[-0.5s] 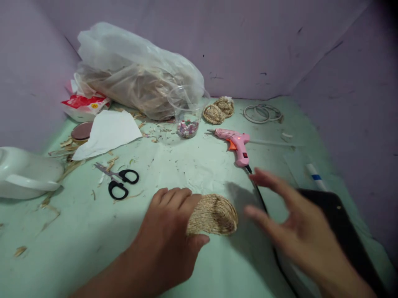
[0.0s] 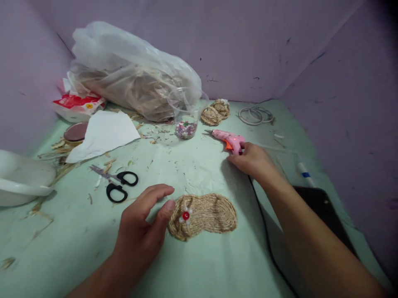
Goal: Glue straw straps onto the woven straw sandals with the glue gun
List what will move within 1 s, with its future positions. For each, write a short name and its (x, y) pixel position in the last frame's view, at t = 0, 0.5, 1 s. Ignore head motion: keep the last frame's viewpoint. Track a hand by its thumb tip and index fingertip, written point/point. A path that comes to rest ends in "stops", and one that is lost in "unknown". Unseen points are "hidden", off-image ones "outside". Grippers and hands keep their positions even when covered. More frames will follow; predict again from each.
woven straw sandal with red bead: (202, 215) (202, 217) (202, 201)
pink hot glue gun: (231, 141) (257, 180) (302, 207)
left hand: (171, 203)/(175, 193) (172, 207)/(174, 200) (175, 176)/(176, 173)
right hand: (228, 155)/(236, 156) (246, 202)/(243, 197) (276, 231)/(273, 225)

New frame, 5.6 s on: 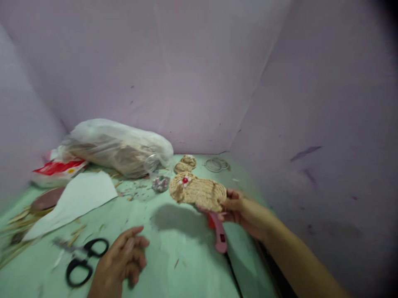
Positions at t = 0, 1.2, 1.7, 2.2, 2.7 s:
woven straw sandal with red bead: (198, 192) (156, 278) (158, 275) (167, 286) (168, 274)
left hand: (136, 237)/(140, 231) (134, 282)/outside (129, 283)/(153, 245) outside/(170, 267) (162, 296)/(170, 290)
right hand: (211, 203)/(212, 199) (172, 275)/(169, 282) outside/(174, 252) outside/(171, 268) outside/(167, 295)

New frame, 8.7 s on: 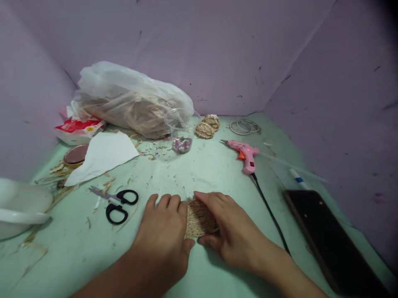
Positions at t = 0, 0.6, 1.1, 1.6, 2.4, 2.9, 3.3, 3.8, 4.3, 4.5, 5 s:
left hand: (190, 236)/(188, 212) (186, 233)/(189, 218) (186, 230)/(189, 215) (188, 232)/(189, 218) (187, 232)/(186, 219) (188, 231)/(187, 226) (187, 231)/(186, 219) (187, 220)/(188, 216) (187, 224)/(188, 221) stops
right hand: (202, 240)/(195, 198) (205, 238)/(196, 221) (204, 236)/(198, 223) (206, 236)/(199, 227) (201, 235)/(196, 216) (201, 232)/(196, 224) (199, 232)/(196, 215) (201, 222)/(194, 207) (200, 221)/(193, 211) (199, 221)/(193, 212) (200, 221)/(194, 215)

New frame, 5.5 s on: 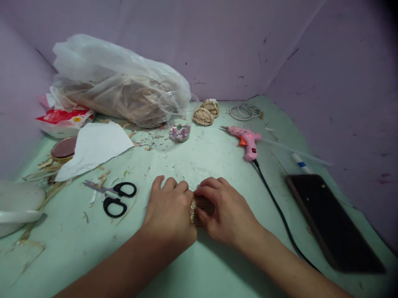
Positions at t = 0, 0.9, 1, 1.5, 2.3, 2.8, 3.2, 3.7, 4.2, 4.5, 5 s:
left hand: (187, 214)/(189, 213) (188, 225)/(188, 222) (188, 225)/(187, 224) (189, 227)/(189, 229) (190, 213)/(188, 218) (186, 223)/(185, 219) (182, 225)/(184, 220) (184, 196)/(189, 207) (185, 206)/(188, 213) (184, 207)/(188, 211) (192, 204)/(189, 198)
right hand: (202, 209)/(196, 203) (202, 227)/(199, 229) (201, 225)/(199, 229) (200, 226)/(200, 229) (199, 226)/(199, 227) (198, 227)/(201, 230) (197, 226)/(200, 230) (197, 226)/(199, 227) (199, 225)/(199, 228) stops

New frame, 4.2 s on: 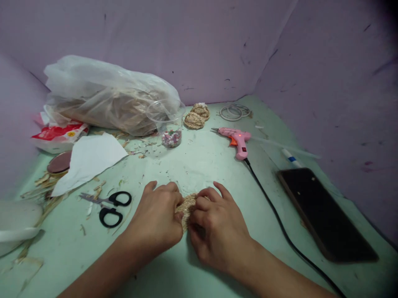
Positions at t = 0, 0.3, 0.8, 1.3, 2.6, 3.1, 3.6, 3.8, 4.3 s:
woven straw sandal with red bead: (187, 209) (187, 207) (183, 217) (181, 235) (184, 224) stops
left hand: (178, 210)/(182, 217) (177, 212)/(183, 215) (183, 208)/(182, 202) unknown
right hand: (193, 228)/(193, 231) (193, 228)/(194, 231) (194, 230)/(194, 232) (199, 213)/(192, 211) (199, 223)/(201, 233) stops

